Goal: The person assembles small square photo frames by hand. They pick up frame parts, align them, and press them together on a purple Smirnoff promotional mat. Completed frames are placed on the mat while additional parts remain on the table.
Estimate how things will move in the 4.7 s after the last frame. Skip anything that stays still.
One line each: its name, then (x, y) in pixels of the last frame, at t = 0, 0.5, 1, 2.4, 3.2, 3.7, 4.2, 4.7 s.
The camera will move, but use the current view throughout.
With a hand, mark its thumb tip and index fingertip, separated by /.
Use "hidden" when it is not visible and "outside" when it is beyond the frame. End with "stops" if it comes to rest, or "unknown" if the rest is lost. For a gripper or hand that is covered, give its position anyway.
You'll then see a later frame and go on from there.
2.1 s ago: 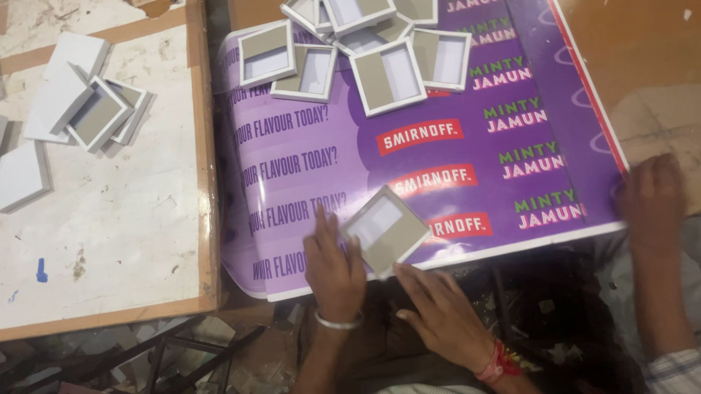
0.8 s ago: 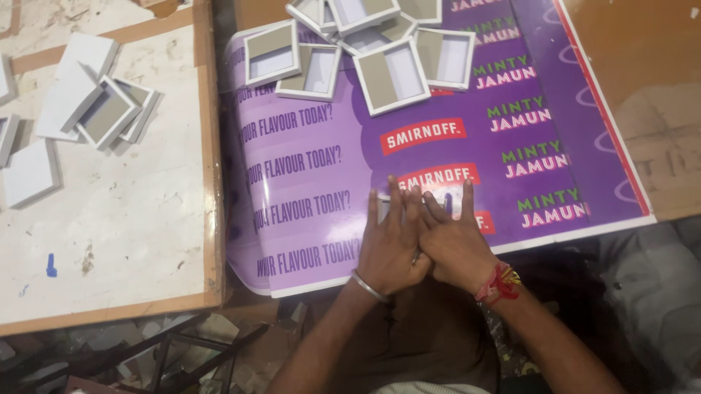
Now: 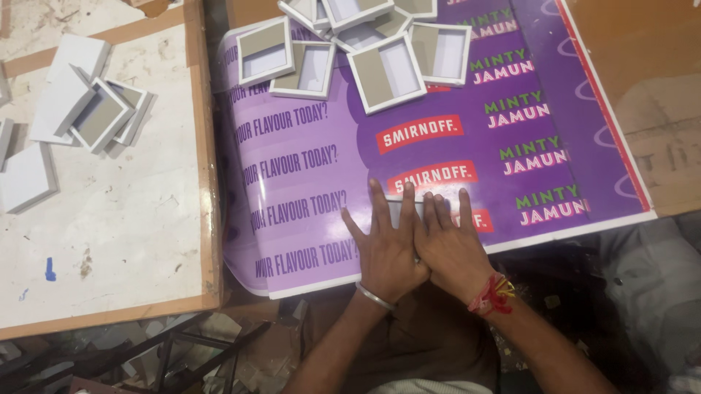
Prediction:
small square white frame with grey card insert: (417, 231) (412, 247) (426, 242) (424, 252) (424, 250) (420, 250) (417, 253) (422, 250)
left hand: (426, 247)/(404, 188) (407, 263)/(365, 212) (448, 278)/(408, 218) (380, 278)/(373, 225) (377, 274)/(380, 240) (370, 271)/(371, 257) (374, 292)/(377, 282) (376, 276)/(382, 248)
right hand: (431, 249)/(419, 206) (459, 290)/(429, 199) (439, 286)/(397, 215) (456, 263)/(403, 237) (453, 253)/(407, 237) (449, 253)/(406, 238) (440, 263)/(406, 237) (441, 264)/(407, 239)

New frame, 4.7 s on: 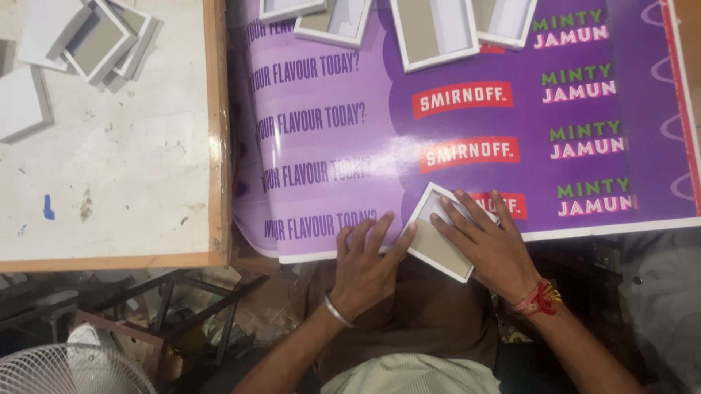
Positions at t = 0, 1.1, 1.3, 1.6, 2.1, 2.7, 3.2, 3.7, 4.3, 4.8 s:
small square white frame with grey card insert: (449, 232) (447, 236) (449, 237) (443, 237) (439, 236) (430, 229) (397, 206) (399, 228) (403, 214) (402, 215)
left hand: (396, 254)/(408, 228) (445, 272)/(417, 201) (442, 280)/(413, 206) (399, 259)/(387, 233) (431, 183)/(418, 189) (410, 274)/(395, 244) (360, 227)/(337, 203) (363, 191)/(346, 145) (400, 234)/(357, 180) (400, 239)/(363, 201)
right hand: (465, 246)/(433, 217) (451, 251)/(430, 218) (453, 253)/(432, 219) (459, 246)/(431, 218) (455, 251)/(429, 219) (408, 275)/(440, 217) (418, 235)/(444, 191) (397, 294)/(411, 264) (425, 261)/(370, 181) (410, 268)/(383, 182)

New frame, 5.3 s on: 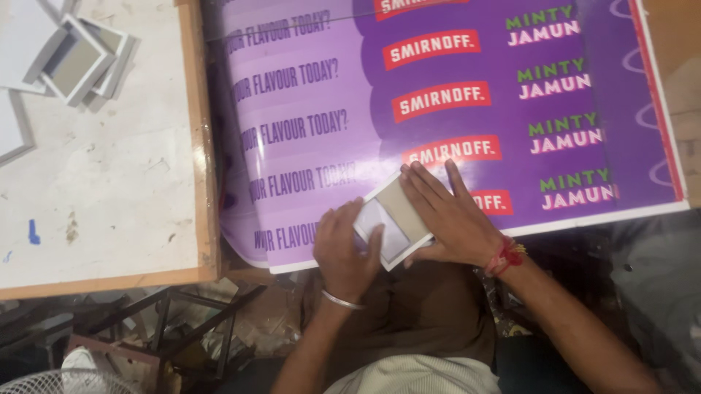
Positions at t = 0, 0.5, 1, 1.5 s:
left hand: (379, 219)/(356, 194) (396, 180)/(388, 181) (388, 170)/(385, 170) (391, 170)/(388, 171)

